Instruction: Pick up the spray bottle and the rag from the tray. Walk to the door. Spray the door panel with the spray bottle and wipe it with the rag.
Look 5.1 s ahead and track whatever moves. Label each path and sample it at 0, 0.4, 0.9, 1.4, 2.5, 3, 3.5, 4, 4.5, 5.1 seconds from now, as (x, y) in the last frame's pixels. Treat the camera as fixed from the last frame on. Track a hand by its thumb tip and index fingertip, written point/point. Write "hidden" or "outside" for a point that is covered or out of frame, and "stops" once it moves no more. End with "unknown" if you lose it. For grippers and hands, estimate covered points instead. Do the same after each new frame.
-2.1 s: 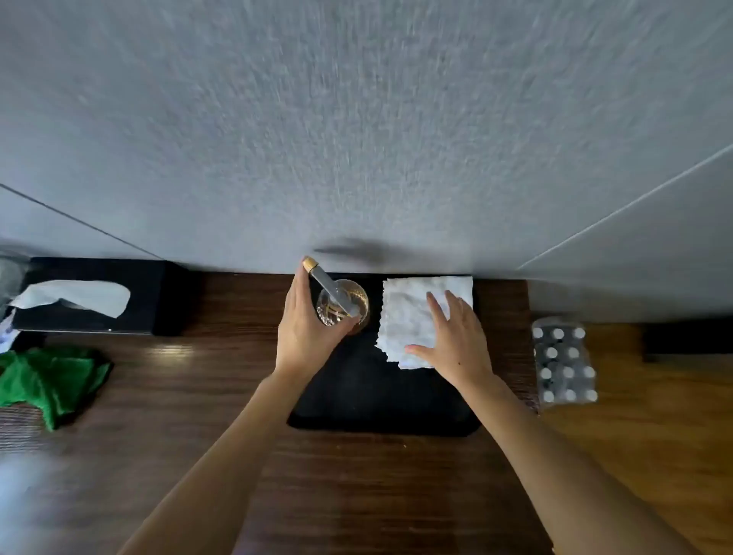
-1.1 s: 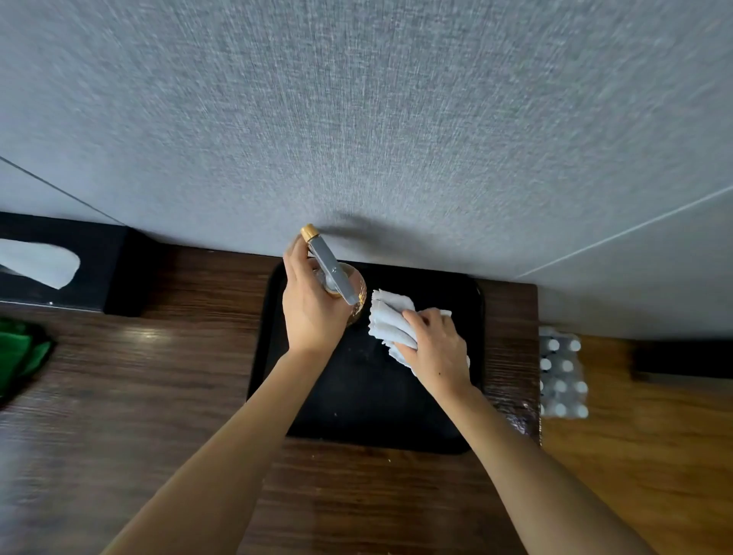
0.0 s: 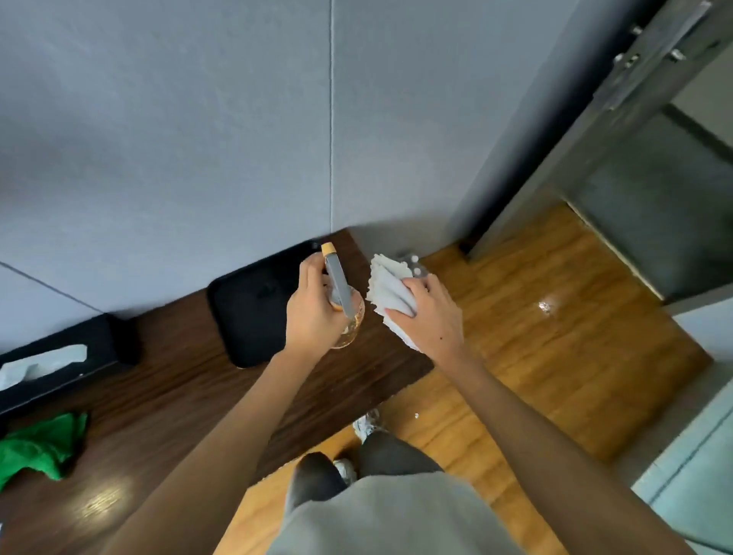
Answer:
amber spray bottle with grey trigger head: (345, 307) (471, 363) (663, 315) (725, 250) outside outside outside outside outside outside
white rag: (395, 298) (497, 348) (677, 323) outside outside outside outside outside outside outside
left hand: (358, 293)/(329, 255) (493, 369)/(476, 322) (683, 326)/(675, 289) outside/(730, 234) outside outside outside outside outside outside
right hand: (386, 306)/(404, 285) (479, 374)/(505, 354) (663, 335)/(682, 327) (732, 267)/outside outside outside outside outside outside outside

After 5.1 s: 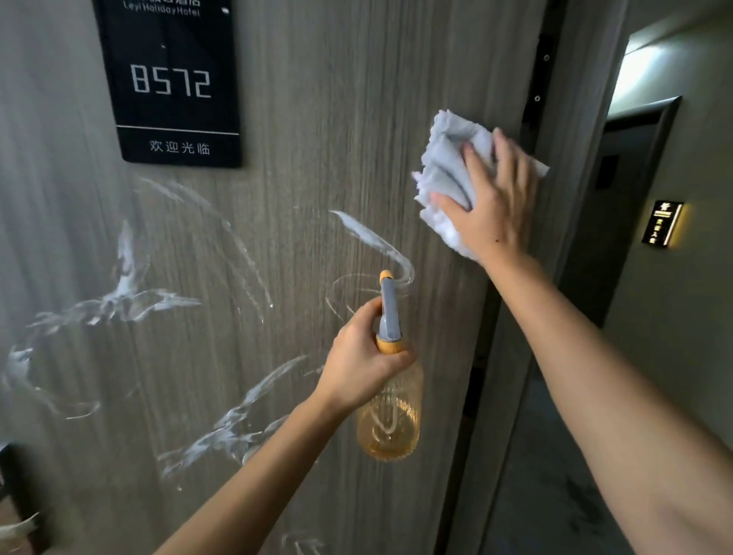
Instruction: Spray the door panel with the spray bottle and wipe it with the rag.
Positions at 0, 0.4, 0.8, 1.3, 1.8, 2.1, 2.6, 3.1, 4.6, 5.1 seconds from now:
amber spray bottle with grey trigger head: (389, 389) (393, 391) (403, 399) (378, 408) (230, 416) (212, 391) (212, 398) (130, 441) (114, 490) (100, 397)
white rag: (467, 181) (470, 181) (472, 182) (476, 181) (305, 129) (303, 141) (303, 144) (251, 202) (251, 232) (250, 230)
left hand: (414, 351)/(400, 320) (412, 349)/(399, 323) (422, 357)/(406, 322) (390, 364)/(376, 338) (248, 365)/(236, 330) (225, 343)/(211, 320) (228, 350)/(217, 319) (148, 383)/(129, 353) (103, 442)/(91, 439) (90, 353)/(71, 336)
right hand: (441, 182)/(470, 150) (435, 187)/(476, 147) (438, 184)/(474, 146) (447, 174)/(476, 144) (270, 128)/(284, 95) (261, 146)/(277, 105) (264, 144)/(276, 108) (218, 207)/(229, 172) (207, 236)/(224, 212) (208, 237)/(224, 210)

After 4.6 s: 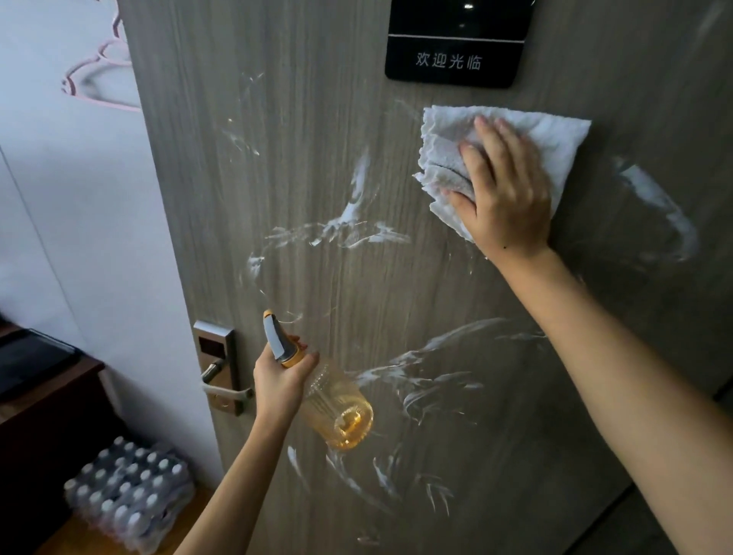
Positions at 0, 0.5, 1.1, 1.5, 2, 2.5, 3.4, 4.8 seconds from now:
amber spray bottle with grey trigger head: (324, 395) (328, 313) (341, 272) (403, 431) (456, 492) (454, 507) (429, 496) outside
white rag: (498, 169) (496, 168) (495, 172) (527, 206) (655, 369) (577, 436) (558, 460) (531, 491)
left hand: (320, 352)/(305, 346) (327, 272)/(308, 253) (335, 222)/(322, 214) (415, 385)/(407, 354) (468, 447)/(459, 413) (469, 473)/(462, 441) (442, 487)/(432, 460) outside
right hand: (446, 170)/(472, 143) (446, 171)/(471, 141) (444, 172)/(470, 146) (516, 205)/(562, 174) (649, 362)/(702, 355) (541, 423)/(571, 414) (523, 448)/(558, 435) (497, 478)/(522, 467)

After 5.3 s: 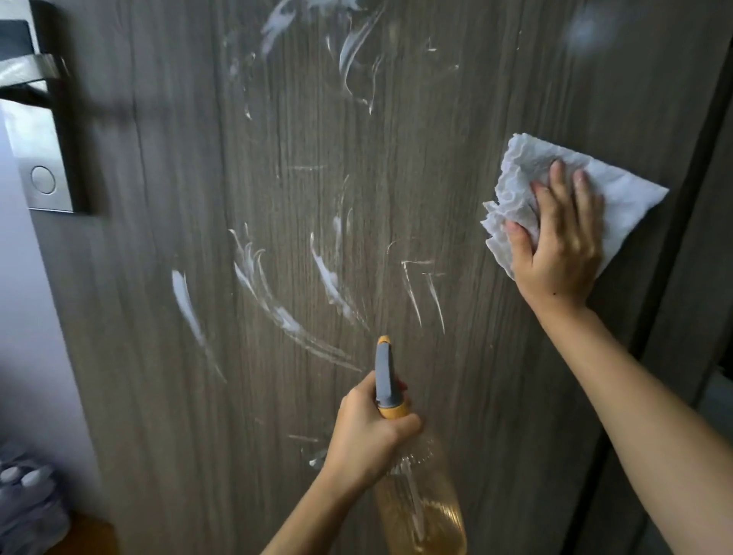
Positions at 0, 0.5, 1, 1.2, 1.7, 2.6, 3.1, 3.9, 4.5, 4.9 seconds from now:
amber spray bottle with grey trigger head: (410, 471) (337, 444) (368, 460) (360, 465) (272, 463) (259, 478) outside outside outside outside
white rag: (565, 208) (555, 231) (546, 248) (537, 256) (383, 332) (385, 333) (425, 456) outside outside outside
left hand: (421, 421)/(407, 397) (343, 390)/(331, 370) (367, 400)/(350, 376) (356, 407)/(344, 394) (278, 404)/(265, 373) (262, 427)/(248, 407) (340, 550)/(329, 527) outside outside outside
right hand: (516, 211)/(545, 183) (507, 236)/(538, 208) (496, 246)/(525, 227) (495, 245)/(525, 237) (344, 340)/(353, 310) (352, 334)/(350, 314) (390, 445)/(397, 429) outside outside outside

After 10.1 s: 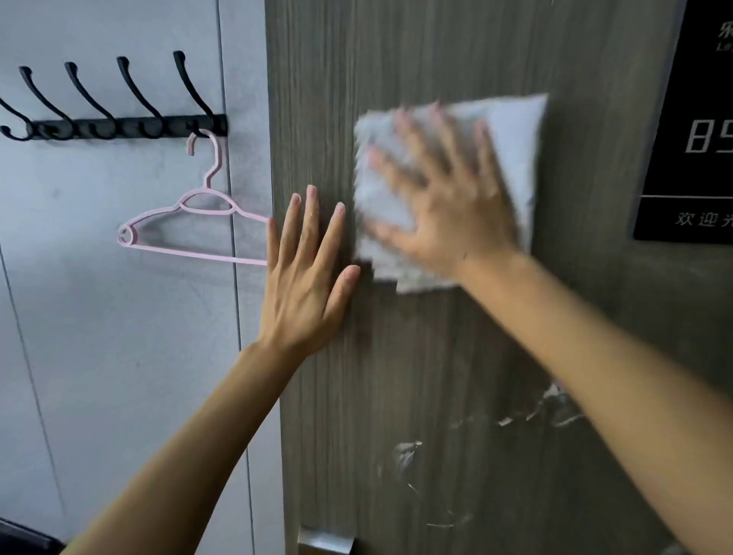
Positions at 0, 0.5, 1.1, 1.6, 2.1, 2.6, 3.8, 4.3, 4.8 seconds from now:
white rag: (448, 192) (449, 348) (476, 279) (536, 247) (506, 425) (621, 379) outside (643, 436) outside
left hand: (354, 255)/(336, 199) (355, 264)/(336, 210) (354, 264)/(338, 211) (368, 269)/(352, 211) (504, 298)/(497, 237) (575, 303)/(567, 244) (567, 305)/(563, 245) (598, 314)/(596, 241) outside
right hand: (373, 211)/(376, 140) (390, 368)/(379, 308) (403, 292)/(409, 226) (453, 260)/(466, 189) (462, 450)/(436, 401) (538, 380)/(553, 319) (690, 347)/outside (592, 457)/(570, 406) outside

